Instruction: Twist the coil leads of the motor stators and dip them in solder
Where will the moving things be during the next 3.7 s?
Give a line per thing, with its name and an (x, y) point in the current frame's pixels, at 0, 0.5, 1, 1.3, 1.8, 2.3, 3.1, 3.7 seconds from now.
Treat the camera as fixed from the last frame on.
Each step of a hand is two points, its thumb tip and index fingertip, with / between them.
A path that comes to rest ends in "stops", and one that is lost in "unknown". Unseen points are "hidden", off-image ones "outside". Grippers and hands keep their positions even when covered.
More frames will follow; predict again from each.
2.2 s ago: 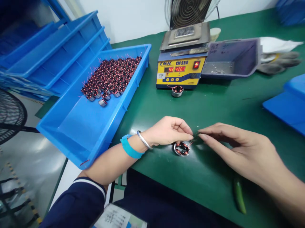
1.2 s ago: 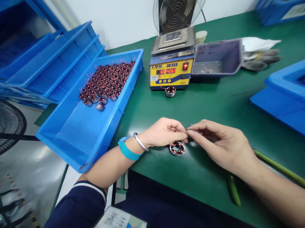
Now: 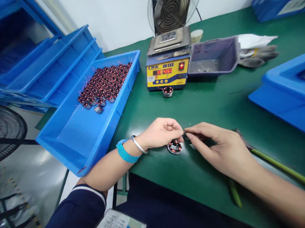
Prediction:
copper-wound motor stator: (174, 146) (174, 147) (172, 152) (170, 149) (170, 150) (169, 150) (169, 150) (176, 145)
left hand: (186, 134)/(182, 134) (183, 135)/(181, 135) (184, 142)/(181, 141) (180, 139)/(179, 139) (180, 140)/(179, 139) (180, 139)/(178, 140) (179, 140)/(178, 139) (187, 135)/(180, 133)
right hand: (188, 133)/(183, 136) (189, 134)/(184, 135) (181, 140)/(185, 145) (188, 138)/(183, 140) (181, 136)/(186, 141) (180, 135)/(185, 144) (181, 139)/(184, 142) (178, 146)/(182, 137)

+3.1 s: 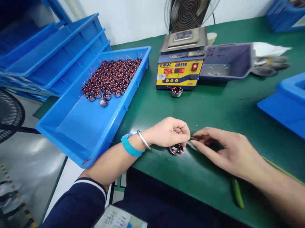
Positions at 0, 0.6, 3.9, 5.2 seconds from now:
copper-wound motor stator: (177, 149) (184, 145) hidden hidden
copper-wound motor stator: (177, 92) (177, 92) (177, 92) (184, 125)
left hand: (187, 140)/(187, 139) (197, 136)/(190, 133) (186, 131)/(186, 119) (187, 129)/(179, 117)
right hand: (191, 139)/(193, 143) (186, 146)/(190, 137) unknown

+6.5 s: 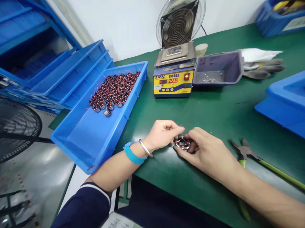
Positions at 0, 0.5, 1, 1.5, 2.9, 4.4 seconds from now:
copper-wound motor stator: (183, 144) (183, 147) (182, 146) (182, 148) (181, 150) (184, 152)
left hand: (193, 123)/(178, 131) (182, 137)/(178, 133) (190, 135)/(183, 134) (188, 136)/(185, 135) (188, 141)/(185, 137) (182, 124)/(174, 118)
right hand: (179, 143)/(187, 145) (179, 138)/(181, 125) (191, 134)/(184, 128) (190, 137)/(189, 133) (187, 137)/(185, 138) (191, 136)/(187, 140)

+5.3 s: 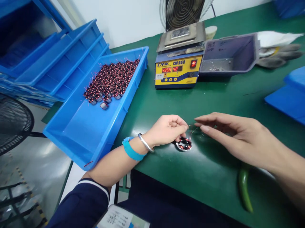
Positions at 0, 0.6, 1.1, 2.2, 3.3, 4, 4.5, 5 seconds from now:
left hand: (187, 127)/(187, 129) (193, 127)/(190, 128) (190, 128)/(189, 129) (194, 128)/(189, 130) (191, 132)/(186, 132) (204, 136)/(191, 137) (199, 137)/(189, 136) (190, 135)/(187, 135)
right hand: (199, 125)/(194, 122) (194, 125)/(189, 129) (195, 125)/(194, 125) (198, 130)/(194, 133) (199, 133)/(192, 133) (194, 132)/(192, 139) (196, 132)/(194, 140) (196, 134)/(193, 140)

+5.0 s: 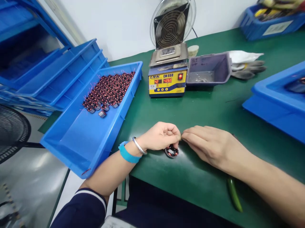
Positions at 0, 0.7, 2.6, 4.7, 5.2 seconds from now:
copper-wound motor stator: (172, 151) (175, 148) (179, 37) (188, 38) (194, 22)
left hand: (181, 139)/(178, 139) (172, 111)/(165, 119) (181, 136)/(176, 129) (181, 137)/(177, 125) (181, 136)/(177, 124)
right hand: (185, 138)/(184, 143) (170, 149)/(175, 148) (170, 33)/(175, 37) (178, 30)/(179, 39) (191, 7)/(184, 28)

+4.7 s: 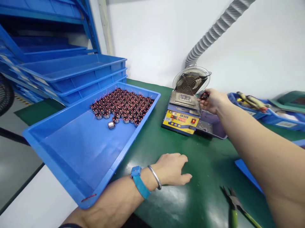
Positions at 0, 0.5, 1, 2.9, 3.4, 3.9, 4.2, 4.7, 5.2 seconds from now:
copper-wound motor stator: (204, 96) (216, 92) outside hidden hidden hidden hidden hidden hidden
copper-wound motor stator: (112, 125) (112, 125) (112, 125) hidden (161, 154) (186, 180) (186, 181) (180, 182) (181, 185)
left hand: (192, 178)/(186, 163) (192, 177)/(185, 161) (189, 176)/(186, 166) (117, 132)/(111, 125) (177, 175)/(168, 157) (197, 193)/(198, 174) (193, 194)/(192, 177) (190, 173)/(187, 174) (194, 178)/(191, 176)
right hand: (200, 89)/(197, 93) (216, 83)/(207, 91) outside unknown

